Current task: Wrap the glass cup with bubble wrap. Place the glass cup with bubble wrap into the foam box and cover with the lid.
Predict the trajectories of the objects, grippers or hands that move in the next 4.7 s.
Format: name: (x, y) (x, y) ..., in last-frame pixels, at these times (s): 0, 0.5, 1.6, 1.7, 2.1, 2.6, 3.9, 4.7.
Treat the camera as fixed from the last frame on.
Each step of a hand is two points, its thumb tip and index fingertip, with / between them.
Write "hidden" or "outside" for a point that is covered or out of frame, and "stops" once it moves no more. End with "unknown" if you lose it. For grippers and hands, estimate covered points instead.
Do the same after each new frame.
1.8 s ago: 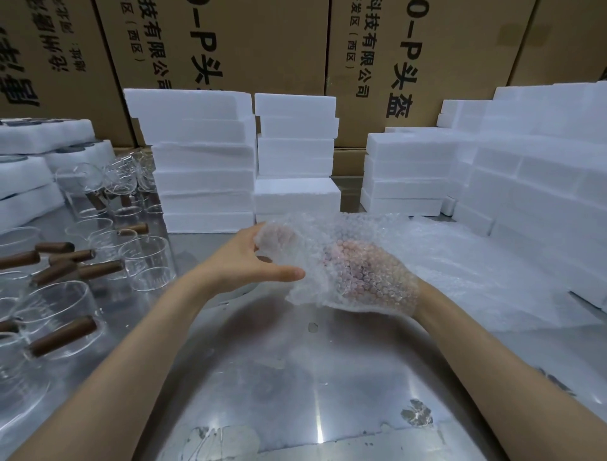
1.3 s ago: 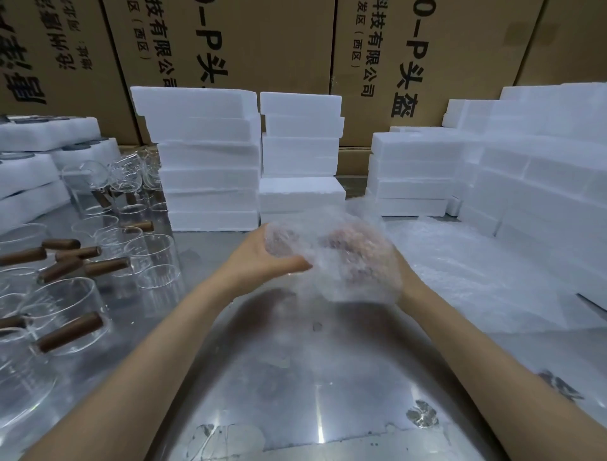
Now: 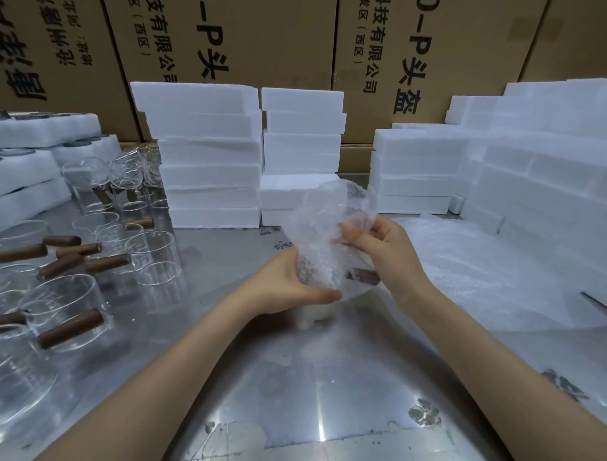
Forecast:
bubble wrap bag: (327, 238) (306, 245) (309, 268) (310, 269) (308, 270) (315, 269) stops
glass cup with wooden handle: (321, 266) (305, 255) (306, 267) (308, 268) (308, 268) (315, 266) stops
white foam box base: (277, 217) (277, 217) (277, 217) (277, 217) (277, 217) (277, 217) (277, 217) (309, 209)
white foam box lid: (294, 189) (294, 189) (294, 189) (294, 189) (294, 189) (294, 189) (294, 189) (312, 181)
left hand: (340, 294)/(338, 248) (327, 273)/(329, 247) (319, 267)/(302, 268) (318, 272)/(302, 272) (322, 264)/(310, 266) (282, 218)/(288, 224) (266, 223)/(255, 206) (271, 228)/(260, 207)
right hand: (341, 221)/(337, 223) (328, 260)/(315, 271) (328, 263)/(311, 265) (331, 265)/(312, 263) (328, 264)/(314, 257) (380, 222)/(368, 200) (355, 205)/(353, 207) (354, 211)/(344, 220)

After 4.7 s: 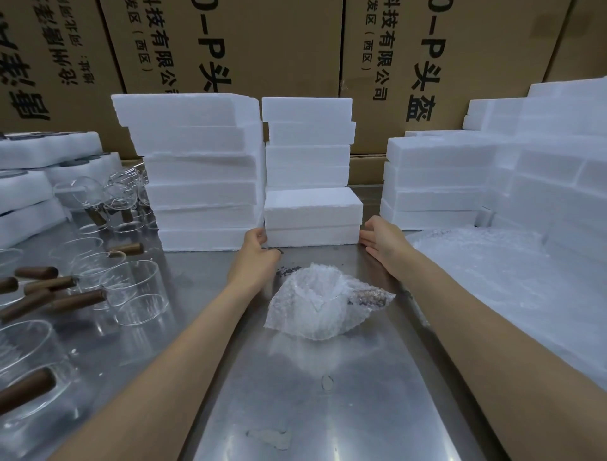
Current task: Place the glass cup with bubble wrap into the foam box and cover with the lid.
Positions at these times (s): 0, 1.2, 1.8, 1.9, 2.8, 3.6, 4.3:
bubble wrap bag: (319, 302) (319, 302) (319, 302) (319, 302) (314, 244) (321, 249) (317, 266)
glass cup with wooden handle: (318, 298) (318, 298) (318, 298) (318, 298) (303, 247) (315, 250) (310, 267)
white foam box base: (313, 236) (332, 317) (341, 303) stops
white foam box lid: (313, 206) (332, 266) (357, 220) (367, 219) (419, 188) (413, 187) (382, 206)
left hand: (274, 250)/(262, 227) (262, 236)/(257, 277) (279, 243)/(277, 224) (294, 253)/(288, 218) (340, 256)/(308, 207) (339, 261)/(330, 224) (339, 273)/(315, 241)
right hand: (367, 230)/(356, 240) (420, 226)/(386, 276) (415, 220)/(403, 239) (429, 221)/(418, 234) (459, 225)/(438, 230) (451, 225)/(430, 232) (434, 227)/(418, 233)

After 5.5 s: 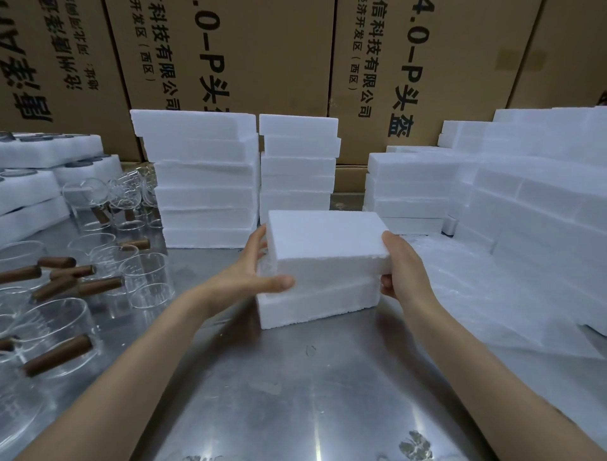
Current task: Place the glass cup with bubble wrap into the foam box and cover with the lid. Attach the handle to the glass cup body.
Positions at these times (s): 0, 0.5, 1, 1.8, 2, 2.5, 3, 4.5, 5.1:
white foam box base: (320, 300) (320, 302) (320, 303) (322, 302) (323, 297) (359, 229) (420, 129) (416, 150) (416, 150)
white foam box lid: (328, 243) (316, 252) (318, 257) (316, 257) (319, 254) (357, 195) (420, 102) (418, 126) (418, 126)
left hand: (300, 282)/(278, 220) (271, 236)/(278, 238) (273, 237)/(274, 244) (263, 231)/(280, 263) (270, 223)/(284, 263) (332, 189)/(327, 192) (394, 97)/(382, 108) (381, 256)/(374, 249) (306, 288)/(310, 270)
right hand: (385, 235)/(374, 242) (374, 237)/(362, 239) (370, 242)/(362, 258) (367, 241)/(359, 232) (371, 241)/(362, 233) (406, 193)/(404, 198) (459, 96)/(458, 109) (410, 246)/(407, 252) (428, 267)/(426, 274)

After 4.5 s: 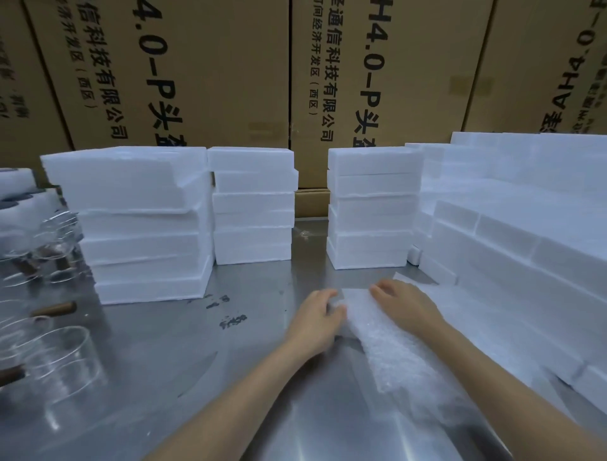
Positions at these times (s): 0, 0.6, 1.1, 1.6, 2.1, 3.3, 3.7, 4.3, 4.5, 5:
glass cup with wooden handle: (63, 363) (63, 363) (65, 360) (240, 352) (240, 337) (260, 333) (249, 341) (254, 355) (262, 345) (268, 344)
left hand: (344, 302)/(337, 290) (259, 352)/(264, 328) (113, 359)/(121, 319) (256, 369)/(263, 299) (275, 360)/(232, 306) (283, 349)/(270, 304) (279, 331)/(255, 319) (247, 309)/(259, 324) (247, 315)/(267, 314) (275, 368)/(271, 307)
right hand: (374, 286)/(372, 291) (392, 313)/(391, 319) (397, 316)/(396, 328) (327, 290)/(321, 286) (274, 331)/(268, 337) (296, 304)/(300, 349) (286, 310)/(281, 353) (285, 313)/(279, 355) (299, 310)/(294, 354) (304, 317)/(303, 352)

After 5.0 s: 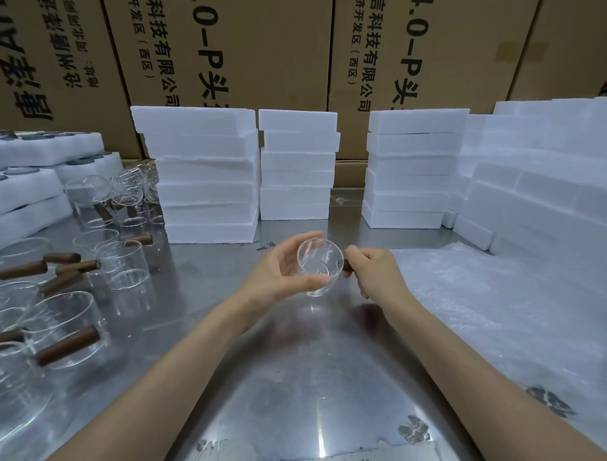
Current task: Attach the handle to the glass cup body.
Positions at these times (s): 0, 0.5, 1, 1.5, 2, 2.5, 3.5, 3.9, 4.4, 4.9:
glass cup with wooden handle: (320, 265) (303, 276) (314, 268) (321, 253) (309, 264) (319, 260) (309, 267) (309, 258) (312, 271) (317, 264)
left hand: (328, 280)/(322, 235) (322, 251)/(304, 254) (337, 273)/(315, 230) (349, 273)/(326, 214) (325, 238)/(316, 240) (310, 259)/(317, 235) (309, 232)/(303, 251) (328, 248)/(315, 239) (338, 278)/(320, 258) (333, 275)/(331, 248)
right hand: (348, 251)/(349, 276) (331, 251)/(328, 283) (346, 242)/(345, 278) (342, 254)/(345, 277) (332, 263)/(335, 286) (335, 267)/(342, 286) (335, 275)/(337, 291) (331, 254)/(331, 280) (328, 290)/(344, 294) (334, 296)/(357, 281)

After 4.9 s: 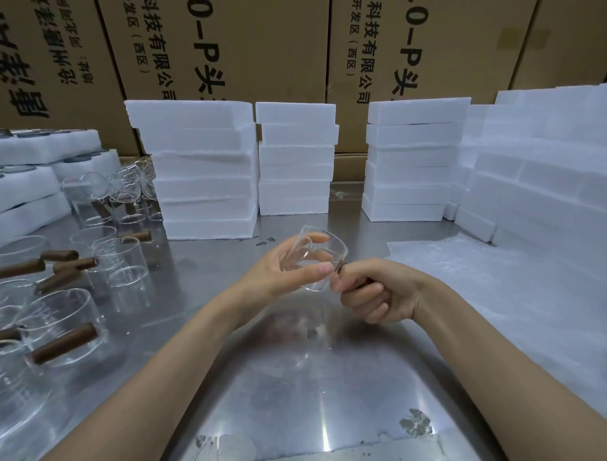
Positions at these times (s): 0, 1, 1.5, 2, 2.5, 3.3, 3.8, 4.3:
glass cup with wooden handle: (316, 258) (314, 239) (311, 240) (315, 228) (316, 236) (307, 232) (307, 229) (306, 244)
left hand: (332, 269)/(330, 242) (318, 264)/(302, 212) (316, 259)/(306, 205) (318, 252)/(296, 203) (311, 254)/(298, 201) (312, 250)/(297, 207) (303, 222)/(304, 221) (307, 246)/(299, 225)
right hand: (334, 290)/(357, 275) (341, 227)/(334, 236) (307, 242)/(322, 229) (329, 232)/(311, 240) (306, 241)/(323, 234) (307, 242)/(318, 227) (319, 234)/(316, 236) (347, 217)/(347, 222)

